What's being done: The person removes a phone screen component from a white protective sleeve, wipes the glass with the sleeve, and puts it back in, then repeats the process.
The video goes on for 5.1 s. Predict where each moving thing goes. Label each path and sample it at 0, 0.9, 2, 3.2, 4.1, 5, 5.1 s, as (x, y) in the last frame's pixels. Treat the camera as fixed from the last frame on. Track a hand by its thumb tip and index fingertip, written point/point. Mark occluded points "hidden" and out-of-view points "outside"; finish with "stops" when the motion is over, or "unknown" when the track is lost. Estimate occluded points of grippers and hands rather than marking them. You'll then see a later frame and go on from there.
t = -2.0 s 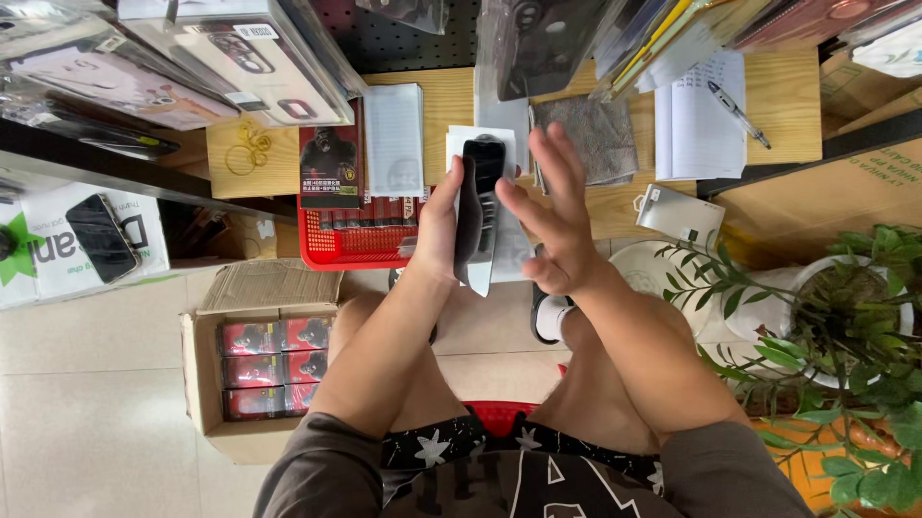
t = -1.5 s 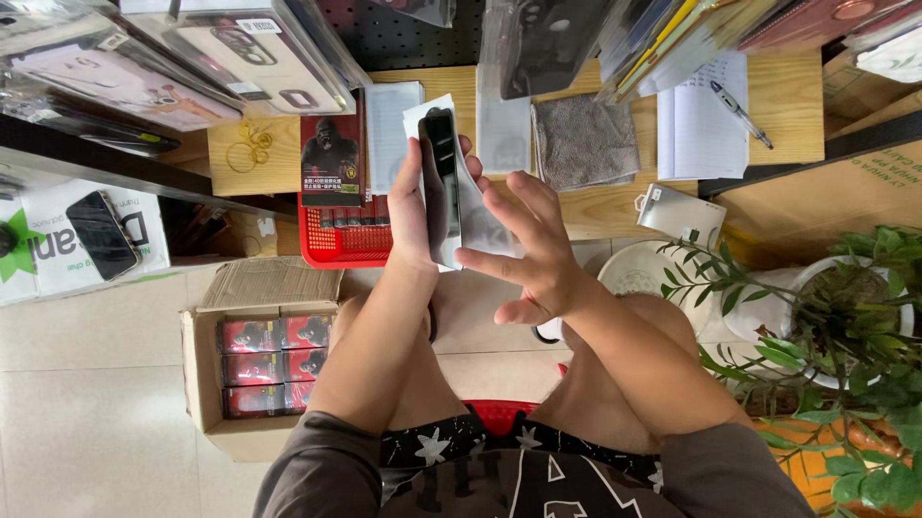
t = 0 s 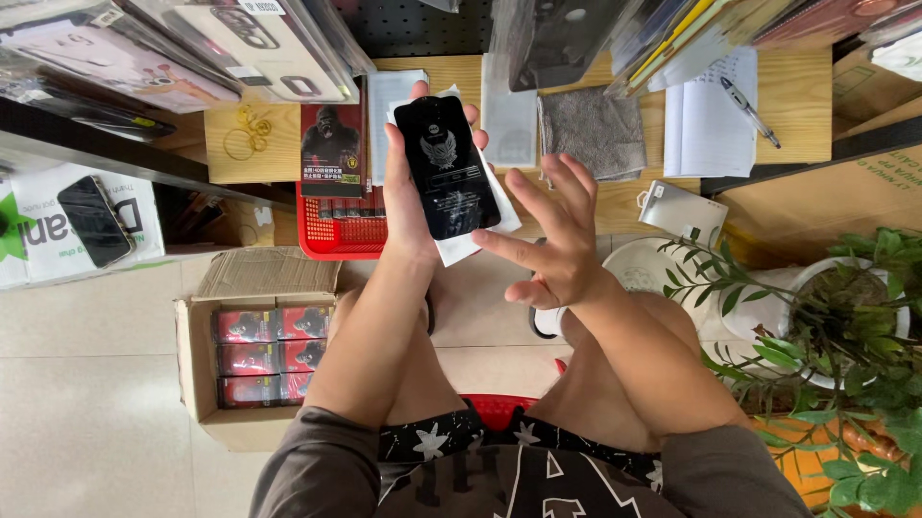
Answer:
black glass screen protector: (447, 167) (477, 184) (531, 204) (576, 182) (574, 182) (606, 155) (611, 145)
white protective sleeve: (468, 223) (467, 206) (505, 184) (486, 182) (486, 181) (488, 159) (484, 159)
left hand: (391, 128)/(423, 87) (459, 141)/(464, 103) (551, 224)/(502, 118) (502, 167)/(501, 119) (495, 164)/(501, 118) (469, 181)/(497, 144) (473, 171)/(497, 144)
right hand: (517, 301)/(471, 236) (510, 292)/(468, 225) (556, 190)/(530, 137) (640, 131)/(566, 106) (635, 138)/(558, 115) (692, 123)/(651, 82) (701, 120)/(659, 83)

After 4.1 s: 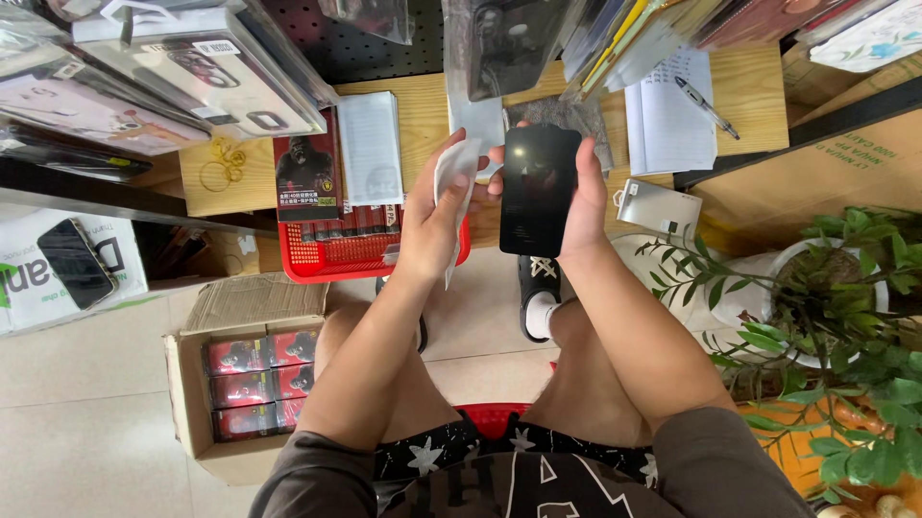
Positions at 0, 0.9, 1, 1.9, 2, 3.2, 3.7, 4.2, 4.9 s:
black glass screen protector: (539, 189) (564, 161) (566, 152) (546, 148) (543, 150) hidden hidden hidden hidden
white protective sleeve: (454, 194) (453, 173) (450, 173) (445, 176) (457, 177) (483, 209) (485, 212) (466, 196) (483, 166)
left hand: (461, 177)/(463, 133) (439, 195)/(461, 158) (441, 186)/(460, 158) (457, 176)/(468, 168) (465, 179)/(476, 172) (468, 165)/(483, 198) (475, 166)/(486, 200) (452, 167)/(441, 150) (473, 174)/(440, 148)
right hand: (591, 142)/(517, 126) (638, 126)/(598, 90) (645, 123)/(604, 90) (605, 131)/(605, 109) (586, 135)/(600, 108) (482, 194)/(495, 159) (486, 190)/(498, 170) (476, 199)/(496, 214) (485, 176)/(527, 163)

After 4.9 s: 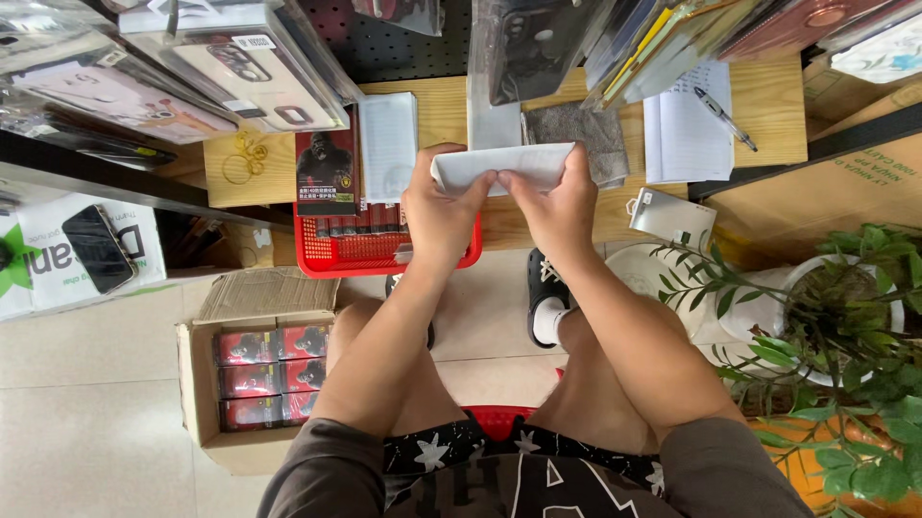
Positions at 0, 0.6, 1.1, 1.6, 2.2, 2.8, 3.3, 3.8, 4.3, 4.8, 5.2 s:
white protective sleeve: (501, 167) (494, 161) (489, 157) (482, 161) (509, 166) (500, 158) (492, 154) (498, 135) stops
left hand: (491, 175)/(460, 148) (469, 162)/(455, 144) (462, 158)/(450, 135) (449, 157)/(419, 108) (494, 174)/(459, 158) (478, 164)/(446, 140) (464, 160)/(438, 131) (436, 143)/(426, 134) (421, 146)/(420, 140) (441, 170)/(410, 142) (418, 174)/(391, 129)
right hand: (503, 178)/(545, 166) (518, 162)/(537, 163) (528, 158)/(549, 140) (522, 168)/(519, 159) (508, 173)/(556, 145) (520, 162)/(545, 154) (522, 153)/(538, 159) (518, 164)/(500, 151) (507, 178)/(496, 171) (477, 212)/(477, 184) (472, 213)/(468, 190)

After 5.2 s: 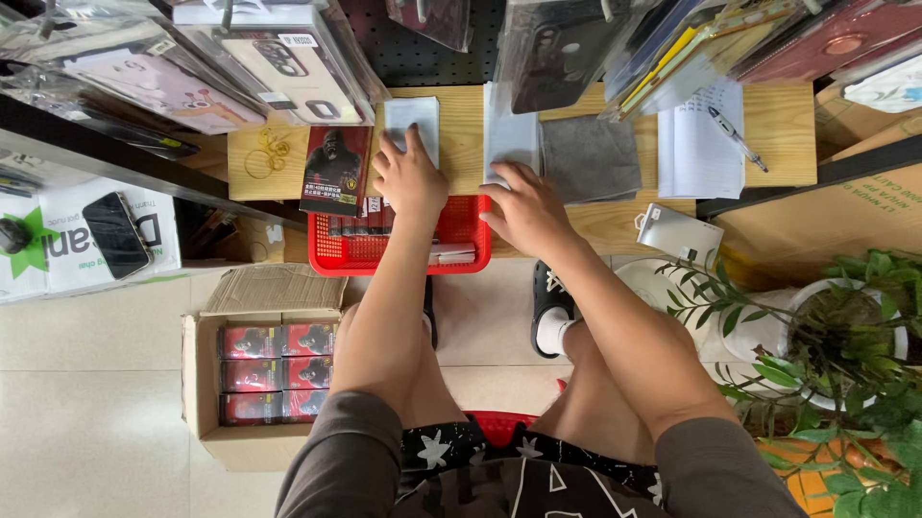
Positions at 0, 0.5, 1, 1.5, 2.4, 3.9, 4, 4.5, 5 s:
black glass screen protector: hidden hidden hidden hidden hidden hidden hidden (482, 106) (546, 167)
white protective sleeve: (412, 129) (419, 123) (401, 153) (405, 144) (465, 152) (527, 177) (543, 175) (534, 177) (571, 216)
gray cleaning cloth: (589, 158) (589, 158) (592, 159) (588, 162) (614, 154) stops
left hand: (434, 177)/(411, 132) (415, 159)/(384, 111) (390, 149)/(372, 146) (398, 138)/(384, 134) (453, 149)/(455, 148) (445, 151)/(534, 161) (466, 142)/(538, 172) (458, 153)/(531, 176) (527, 194)/(548, 200)
right hand: (485, 217)/(482, 195) (496, 200)/(499, 182) (562, 167)/(567, 153) (567, 167)/(569, 149) (528, 185)/(506, 181) (472, 232)/(474, 233) (472, 229)/(473, 225) (502, 221)/(515, 222) (561, 170)/(556, 165)

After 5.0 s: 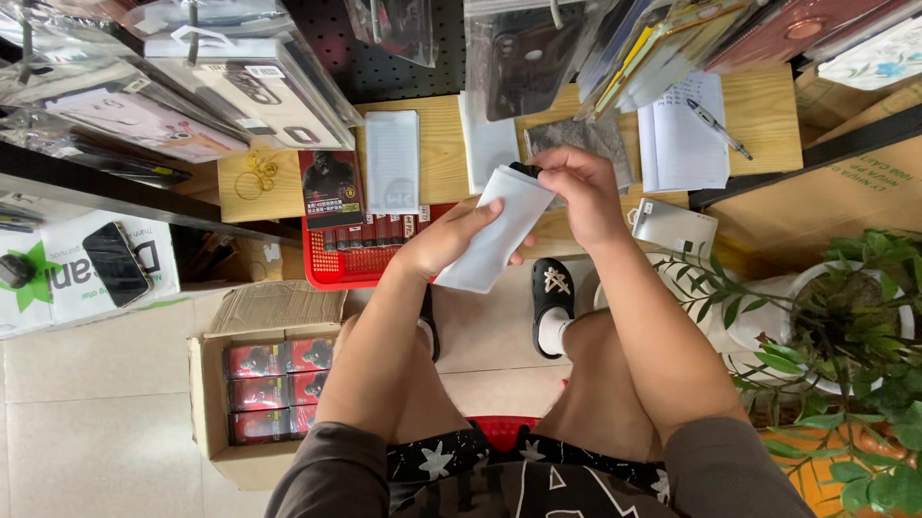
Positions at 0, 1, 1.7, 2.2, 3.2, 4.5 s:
black glass screen protector: (524, 171) (615, 175) (542, 221) (512, 216) (462, 190) (457, 189)
white protective sleeve: (496, 229) (517, 273) (519, 284) (501, 269) (445, 228) (452, 239)
left hand: (504, 200)/(529, 204) (518, 269)/(556, 275) (514, 198)/(574, 241) (481, 182)/(545, 198) (421, 166)/(487, 150) (424, 154)/(476, 151)
right hand: (541, 173)/(536, 169) (693, 112)/(641, 105) (573, 159)/(537, 151) (585, 194)/(523, 133) (464, 277)/(441, 221) (473, 302)/(437, 246)

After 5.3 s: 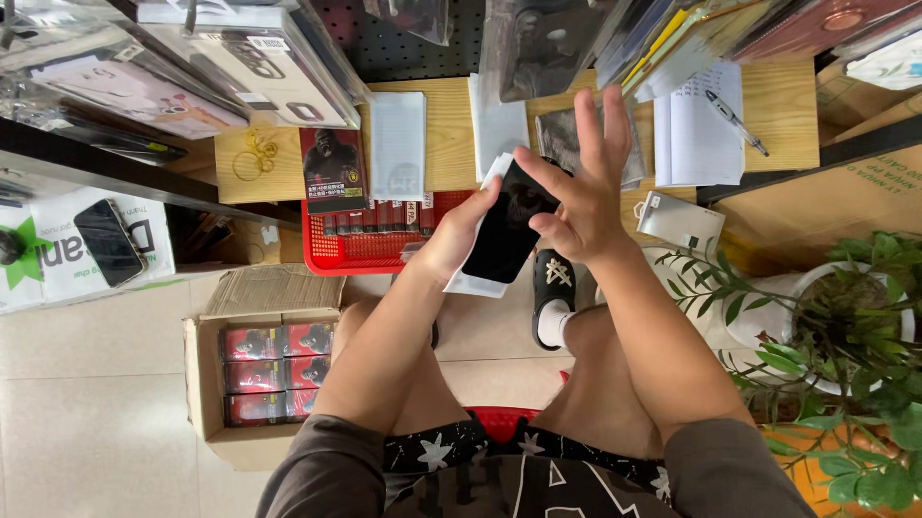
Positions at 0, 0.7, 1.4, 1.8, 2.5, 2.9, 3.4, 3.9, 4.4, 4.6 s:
black glass screen protector: (516, 219) (496, 209) (493, 197) (483, 202) (436, 179) (435, 170) (439, 166) (449, 168) (457, 178) (458, 178)
white protective sleeve: (483, 252) (473, 251) (477, 244) (463, 229) (444, 193) (441, 201) (436, 208) (440, 215) (446, 185) (448, 188)
left hand: (497, 193)/(535, 199) (470, 161)/(540, 160) (452, 162)/(524, 170) (464, 159)/(499, 164) (407, 145)/(466, 144) (395, 142)/(466, 130) (376, 127)/(463, 105) (395, 131)/(470, 109) (454, 152)/(447, 99) (465, 155)/(456, 104)
right hand: (531, 228)/(512, 152) (505, 232)/(483, 159) (521, 211)/(541, 128) (508, 250)/(512, 157) (486, 327)/(456, 266) (492, 312)/(466, 254) (481, 297)/(463, 246) (476, 295)/(459, 249) (484, 293)/(464, 248) (481, 283)/(462, 244)

